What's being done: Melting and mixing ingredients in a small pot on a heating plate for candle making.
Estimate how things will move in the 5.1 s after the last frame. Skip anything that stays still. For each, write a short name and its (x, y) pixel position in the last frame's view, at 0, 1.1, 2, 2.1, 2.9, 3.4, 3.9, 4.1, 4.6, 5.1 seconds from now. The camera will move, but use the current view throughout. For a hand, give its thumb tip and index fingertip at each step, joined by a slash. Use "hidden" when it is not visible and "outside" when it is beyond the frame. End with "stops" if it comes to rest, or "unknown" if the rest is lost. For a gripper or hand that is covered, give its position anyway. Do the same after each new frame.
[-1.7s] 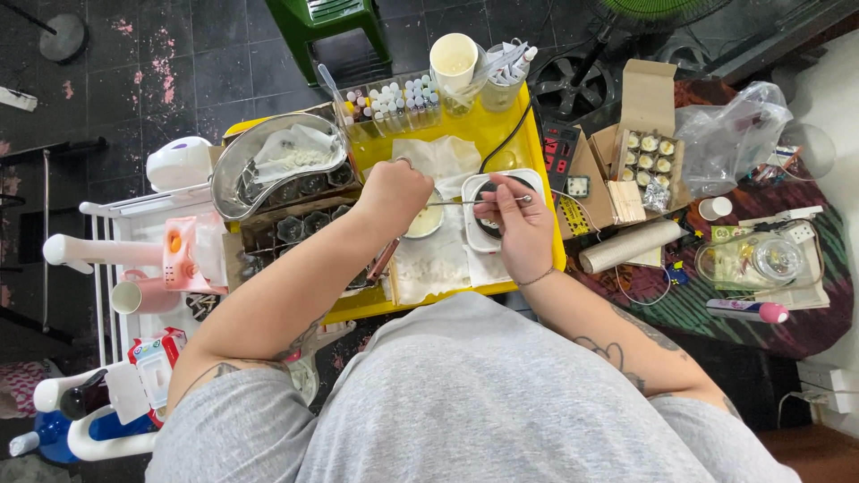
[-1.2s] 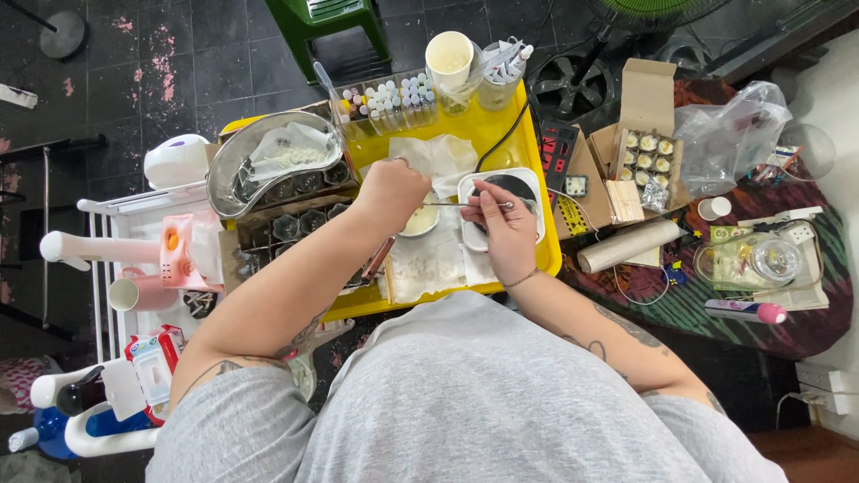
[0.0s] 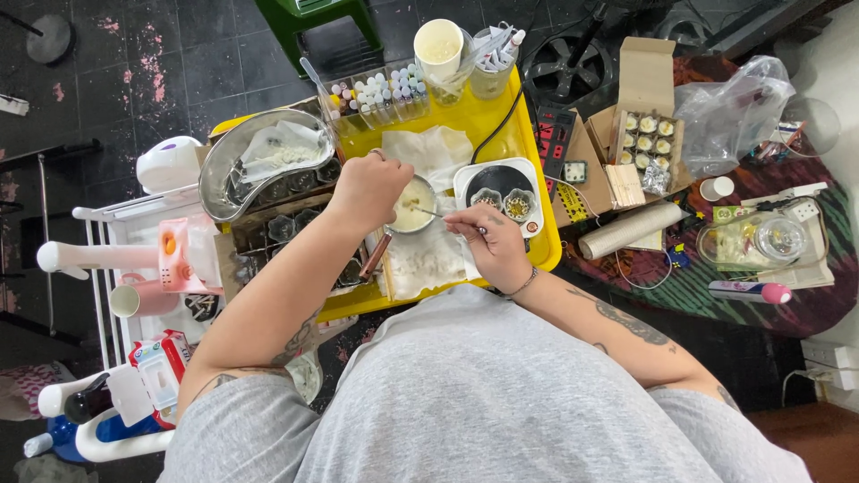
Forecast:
long thin metal spoon: (444, 217) (465, 204) (469, 197) (472, 199) (496, 192) (489, 195) (478, 205) stops
small fluted glass candle cup: hidden (395, 189) (400, 207) (402, 206) (411, 198) (405, 195) (402, 195) (399, 194) (406, 188) (405, 188)
left hand: (384, 212)/(397, 181) (400, 210)/(400, 171) (398, 232)/(401, 195) (400, 231)/(402, 194) (409, 220)/(413, 182) (408, 208)/(407, 176) (403, 210)/(403, 180) (402, 206)/(400, 180) (408, 195)/(397, 176) (409, 198)/(396, 182)
right hand: (459, 224)/(449, 221) (501, 218)/(492, 217) (506, 191)/(497, 196) (506, 191)/(498, 196) (535, 186)/(524, 185) (544, 195)/(536, 190) (522, 204)/(514, 205) (519, 203)/(509, 205) (518, 220)/(511, 221) (515, 211)/(507, 212)

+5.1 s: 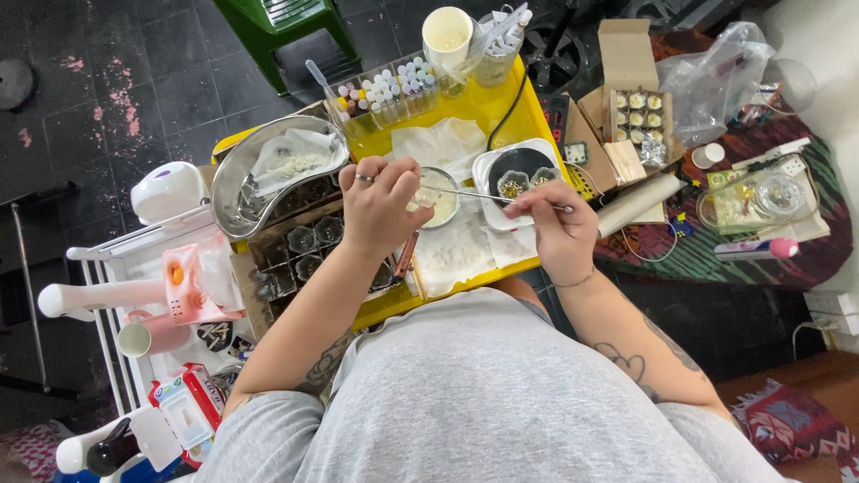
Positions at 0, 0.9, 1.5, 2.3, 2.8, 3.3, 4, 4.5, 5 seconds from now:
long thin metal spoon: (494, 197) (504, 194) (504, 194) (475, 197) (479, 200) (478, 205) (475, 208) (473, 210) (479, 196)
small fluted glass candle cup: (420, 193) (430, 191) (432, 197) hidden hidden hidden (332, 210) (260, 255) (277, 254)
left hand: (425, 203)/(412, 188) (433, 198)/(423, 184) (436, 204)/(428, 188) (412, 195)/(419, 191) (410, 196)/(418, 199) (408, 199)/(417, 202) (355, 222)/(324, 200) (279, 257)/(246, 251) (276, 268)/(238, 266)
right hand: (534, 200)/(527, 202) (534, 199)/(529, 203) (540, 193)/(536, 200) (500, 194)/(493, 199) (502, 204)/(500, 209) (502, 207)/(499, 212) (496, 212)/(489, 215) (495, 212)/(488, 214) (506, 197)/(499, 200)

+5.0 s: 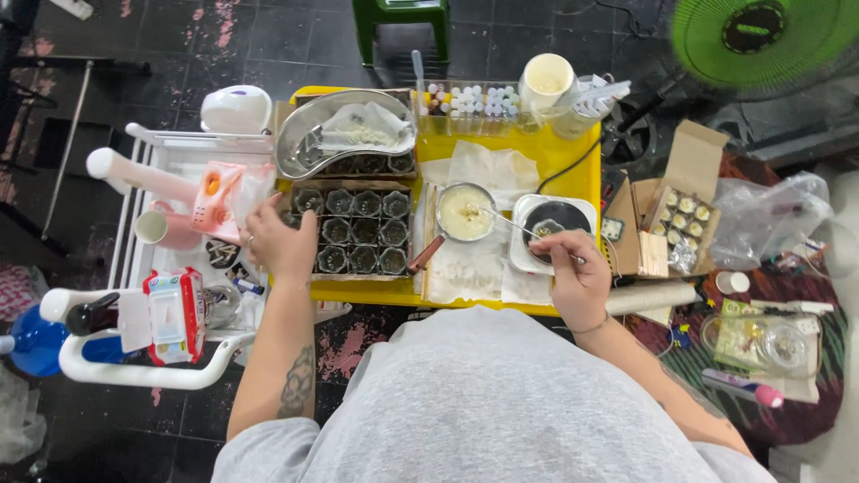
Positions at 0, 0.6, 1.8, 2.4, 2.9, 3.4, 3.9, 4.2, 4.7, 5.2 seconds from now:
long thin metal spoon: (529, 233) (636, 227) (716, 269) (715, 269) (726, 270) (713, 271) (668, 263) (671, 276) (574, 278) (559, 277)
small fluted glass candle cup: (582, 246) (582, 246) (593, 250) (590, 251) (588, 254) (521, 278) (497, 278) (504, 275) (510, 273) (511, 273)
left hand: (310, 215)/(277, 198) (436, 224)/(425, 201) (597, 275)/(589, 237) (598, 279)/(582, 237) (595, 280)/(583, 241) (527, 296)/(521, 262) (503, 292)/(482, 264) (513, 298)/(484, 263) (503, 291)/(514, 257) (501, 286)/(504, 260)
right hand: (553, 245)/(546, 245) (647, 217)/(639, 208) (785, 294)/(775, 279) (787, 294)/(776, 279) (799, 300)/(790, 285) (794, 300)/(783, 285) (746, 283)/(734, 269) (747, 296)/(737, 282) (600, 286)/(591, 281) (580, 286)/(574, 279)

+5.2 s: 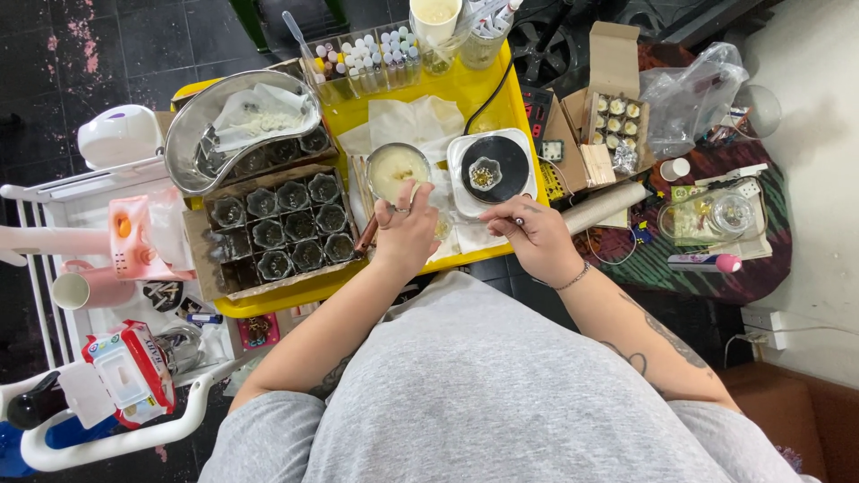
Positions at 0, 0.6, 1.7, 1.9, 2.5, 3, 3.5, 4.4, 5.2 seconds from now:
long thin metal spoon: (472, 221) (470, 226) (475, 219) (480, 222) (480, 227) (494, 221) (486, 225) (503, 212) (499, 197)
left hand: (433, 245)/(427, 219) (447, 246)/(424, 223) (442, 254)/(436, 219) (443, 252)/(437, 222) (450, 247)/(431, 223) (452, 247)/(433, 222) (451, 250)/(433, 227) (458, 250)/(445, 221) (440, 253)/(434, 220)
right hand: (495, 223)/(487, 218) (489, 232)/(481, 224) (501, 225)/(491, 219) (507, 227)/(498, 220) (504, 226)/(495, 222) (524, 213)/(516, 209) (515, 219)/(506, 218) (532, 204)/(529, 201) (523, 176)/(518, 173)

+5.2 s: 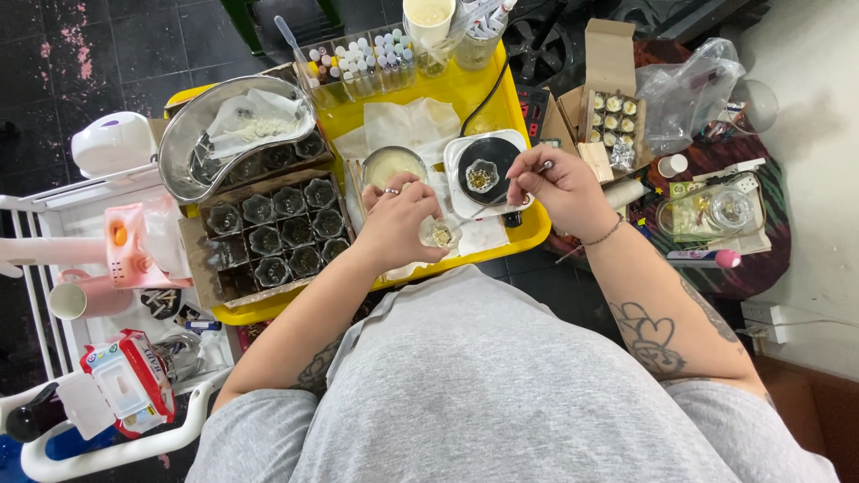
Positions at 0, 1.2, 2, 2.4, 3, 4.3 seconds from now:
long thin metal spoon: (497, 200) (490, 205) (482, 203) (493, 219) (514, 226) (484, 194)
small fluted glass candle cup: (439, 233) (428, 222) (409, 221) (422, 223) (426, 229) (398, 217)
left hand: (439, 257)/(432, 224) (421, 254)/(420, 226) (410, 248)/(406, 210) (424, 243)/(415, 216) (433, 243)/(412, 222) (411, 236)/(393, 202)
right hand: (520, 178)/(515, 176) (527, 177)/(525, 177) (521, 184)/(516, 184) (528, 216)/(525, 220) (551, 229)/(544, 226) (537, 185)/(527, 179)

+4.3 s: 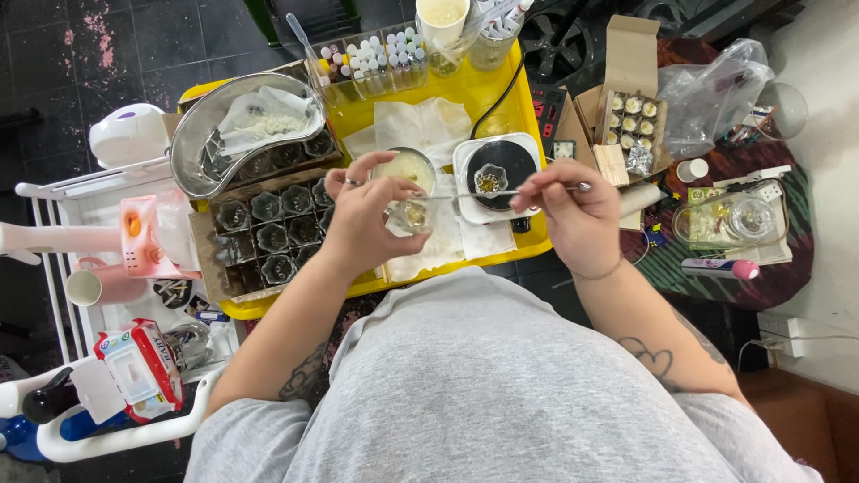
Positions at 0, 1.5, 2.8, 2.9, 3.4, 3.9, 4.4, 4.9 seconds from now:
long thin metal spoon: (497, 193) (457, 168) (447, 183) (446, 184) (445, 205) (439, 207) (444, 200) (575, 167)
small fluted glass candle cup: (409, 213) hidden hidden hidden (257, 223) (224, 260) (212, 264) (229, 250)
left hand: (422, 233)/(405, 198) (382, 198)/(390, 159) (384, 196)/(394, 164) (385, 197)/(395, 164) (275, 237)/(252, 213) (250, 257)/(217, 253) (229, 256)/(208, 257) (401, 216)/(386, 201)
right hand: (550, 186)/(540, 180) (492, 158)/(480, 149) (465, 182)/(454, 176) (461, 185)/(451, 177) (469, 208)/(458, 205) (463, 210)/(453, 204) (471, 203)/(461, 196) (627, 165)/(622, 149)

